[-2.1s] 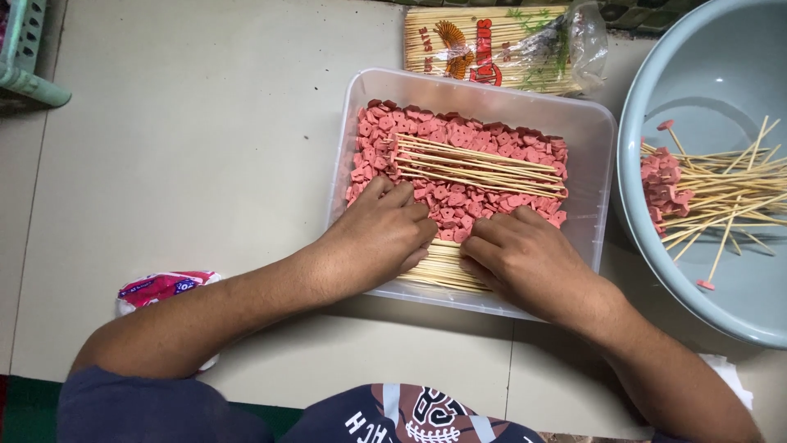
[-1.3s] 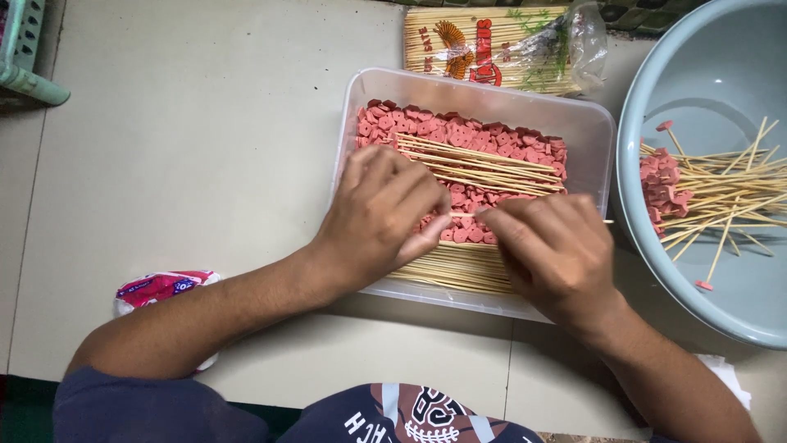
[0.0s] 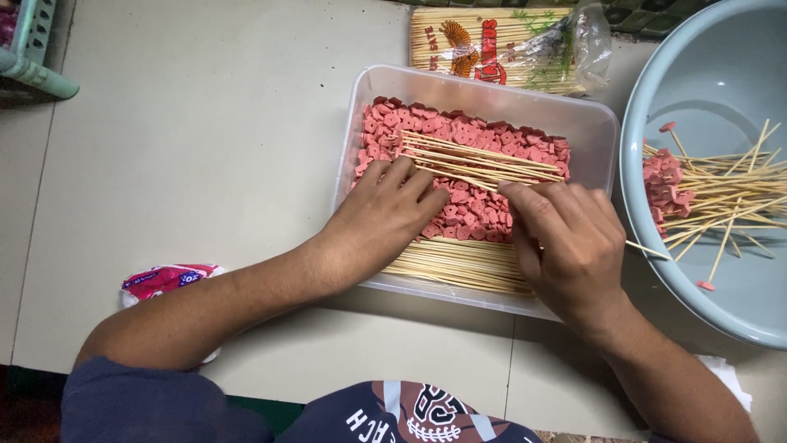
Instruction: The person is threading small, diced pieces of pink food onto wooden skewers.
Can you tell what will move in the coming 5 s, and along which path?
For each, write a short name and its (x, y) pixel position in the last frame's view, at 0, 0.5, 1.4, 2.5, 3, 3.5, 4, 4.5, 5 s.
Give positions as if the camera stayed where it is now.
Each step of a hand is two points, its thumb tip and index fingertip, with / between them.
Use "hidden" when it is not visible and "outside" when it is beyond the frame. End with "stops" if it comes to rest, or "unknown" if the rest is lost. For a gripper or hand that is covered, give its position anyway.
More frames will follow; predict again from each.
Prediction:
left hand: (420, 207)/(433, 199) (440, 210)/(441, 194) (450, 204)/(455, 181) (450, 214)/(461, 178) (436, 192)/(448, 162) (435, 192)/(452, 158) (447, 189)/(462, 160) (438, 195)/(437, 190) (439, 191)/(438, 185)
right hand: (520, 204)/(507, 189) (517, 203)/(504, 192) (512, 214)/(500, 198) (505, 213)/(493, 196) (509, 210)/(496, 191) (503, 211)/(492, 192) stops

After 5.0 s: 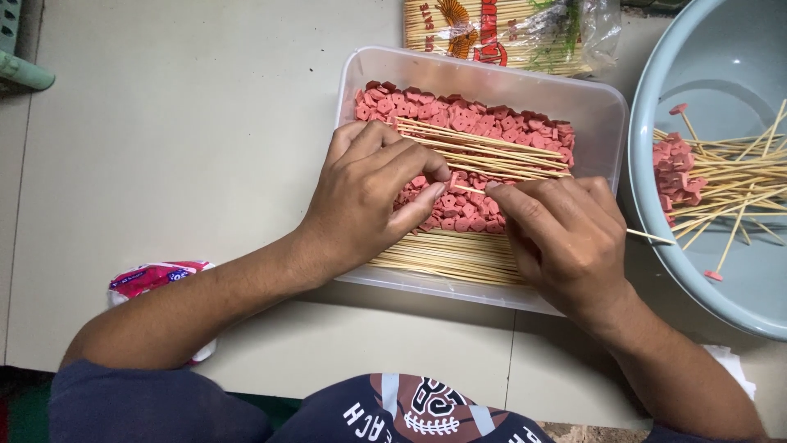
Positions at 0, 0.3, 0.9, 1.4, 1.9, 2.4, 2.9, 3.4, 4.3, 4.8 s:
wooden skewer: (563, 214) (563, 213) (559, 211) (504, 161) (480, 146) (478, 146) (480, 146) hidden hidden hidden
small pink food piece: (453, 183) (454, 184) (453, 185) (411, 129) (392, 132) (393, 132) hidden hidden hidden hidden
left hand: (437, 182)/(436, 176) (439, 183)/(436, 177) (439, 184)/(440, 180) (401, 124)/(397, 117) (379, 128)/(369, 122) (380, 135)/(370, 130) (387, 136)/(386, 118) (429, 220)/(439, 206) (415, 259)/(421, 227) (413, 259)/(412, 228)
right hand: (505, 201)/(495, 188) (505, 203)/(493, 188) (501, 200)/(494, 185) (524, 182)/(517, 167) (543, 171)/(536, 154) (549, 170)/(536, 143) (546, 168)/(535, 146) (533, 170)/(531, 160) (478, 248)/(470, 229) (470, 250)/(471, 237)

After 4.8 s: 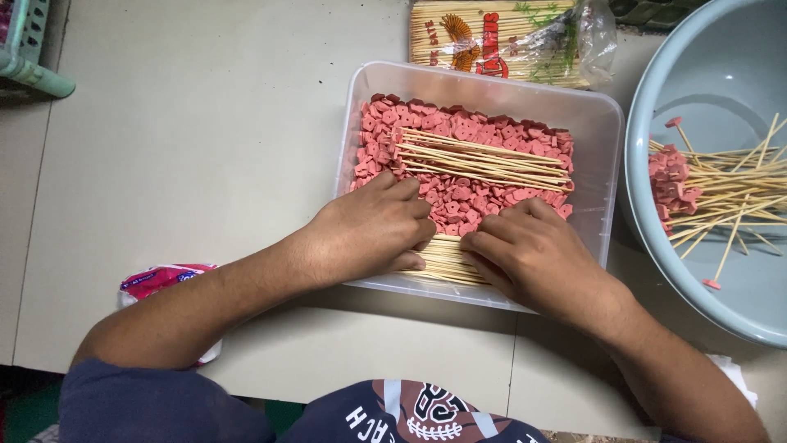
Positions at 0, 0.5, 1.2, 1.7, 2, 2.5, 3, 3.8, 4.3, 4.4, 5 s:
wooden skewer: hidden hidden (547, 191) (554, 225) (558, 217) (563, 213) (562, 213) stops
left hand: (415, 265)/(415, 235) (420, 247)/(414, 232) (427, 190)/(429, 178) (440, 212)/(438, 205) (432, 211)/(432, 200) (430, 234)/(439, 216) (410, 229)/(422, 212) (435, 206)/(432, 196) (435, 206)/(433, 197) (428, 198)/(433, 196) (433, 206)/(437, 196)
right hand: (472, 257)/(473, 244) (469, 262)/(477, 252) (536, 195)/(524, 179) (495, 220)/(488, 204) (505, 212)/(500, 198) (516, 209)/(502, 182) (515, 210)/(501, 187) (511, 211)/(502, 199) (511, 208)/(500, 195) (512, 209)/(502, 196) (505, 212)/(495, 200)

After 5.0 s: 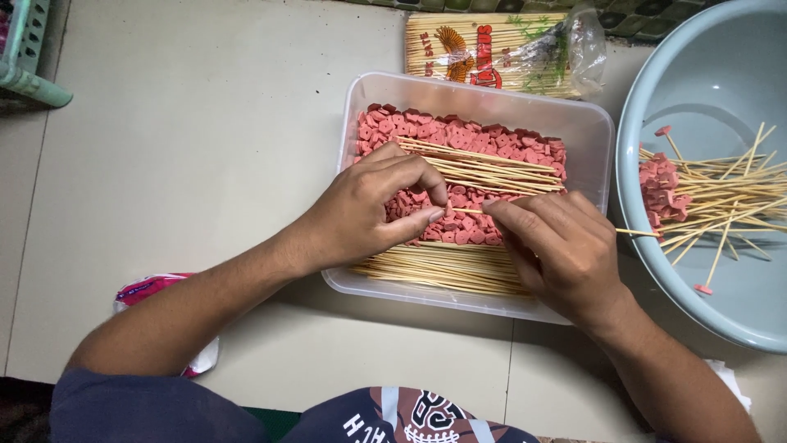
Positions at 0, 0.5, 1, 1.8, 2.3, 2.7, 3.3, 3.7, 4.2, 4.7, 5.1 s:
wooden skewer: (552, 221) (554, 223) (529, 187) (477, 171) (477, 169) (478, 167) (480, 167) hidden hidden hidden hidden
small pink food piece: (448, 209) (449, 211) (425, 179) (391, 151) (392, 151) (392, 149) hidden hidden hidden hidden hidden
left hand: (431, 212)/(434, 203) (433, 215)/(434, 205) (413, 182)/(411, 176) (377, 146)/(371, 137) (379, 146)/(370, 138) (377, 149)/(369, 142) (396, 151)/(399, 127) (435, 238)/(449, 216) (425, 264)/(430, 239) (414, 272)/(421, 240) (412, 262)/(420, 240)
right hand: (501, 218)/(491, 206) (497, 222)/(490, 206) (533, 197)/(524, 186) (532, 195)/(515, 160) (524, 193)/(509, 161) (523, 196)/(509, 163) (526, 188)/(518, 160) (497, 232)/(489, 222) (472, 255)/(469, 250) (468, 275)/(468, 256) (470, 274)/(469, 258)

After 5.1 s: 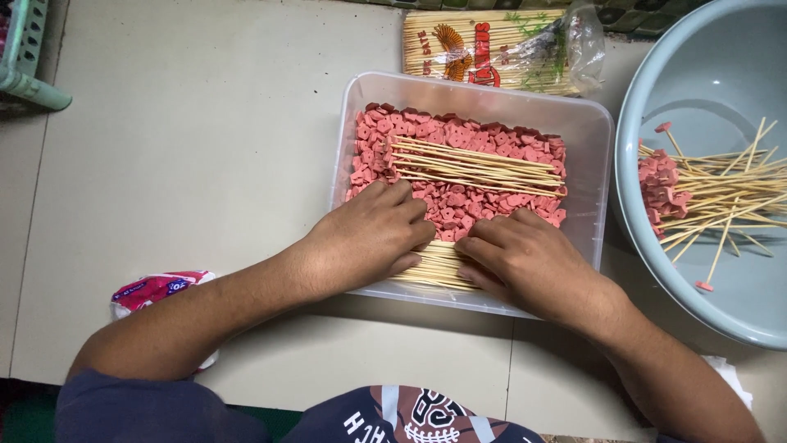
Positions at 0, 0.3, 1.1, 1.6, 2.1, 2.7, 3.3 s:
wooden skewer: hidden hidden (520, 205) (547, 228) (556, 226) stops
left hand: (410, 257)/(418, 235) (410, 255)/(415, 238) (428, 194)/(427, 184) (430, 222)/(433, 199) (404, 218)/(414, 203) (423, 219)/(424, 207) (429, 204)/(440, 194)
right hand: (469, 269)/(467, 252) (469, 268)/(467, 251) (508, 204)/(497, 188) (496, 221)/(485, 213) (502, 213)/(489, 203) stops

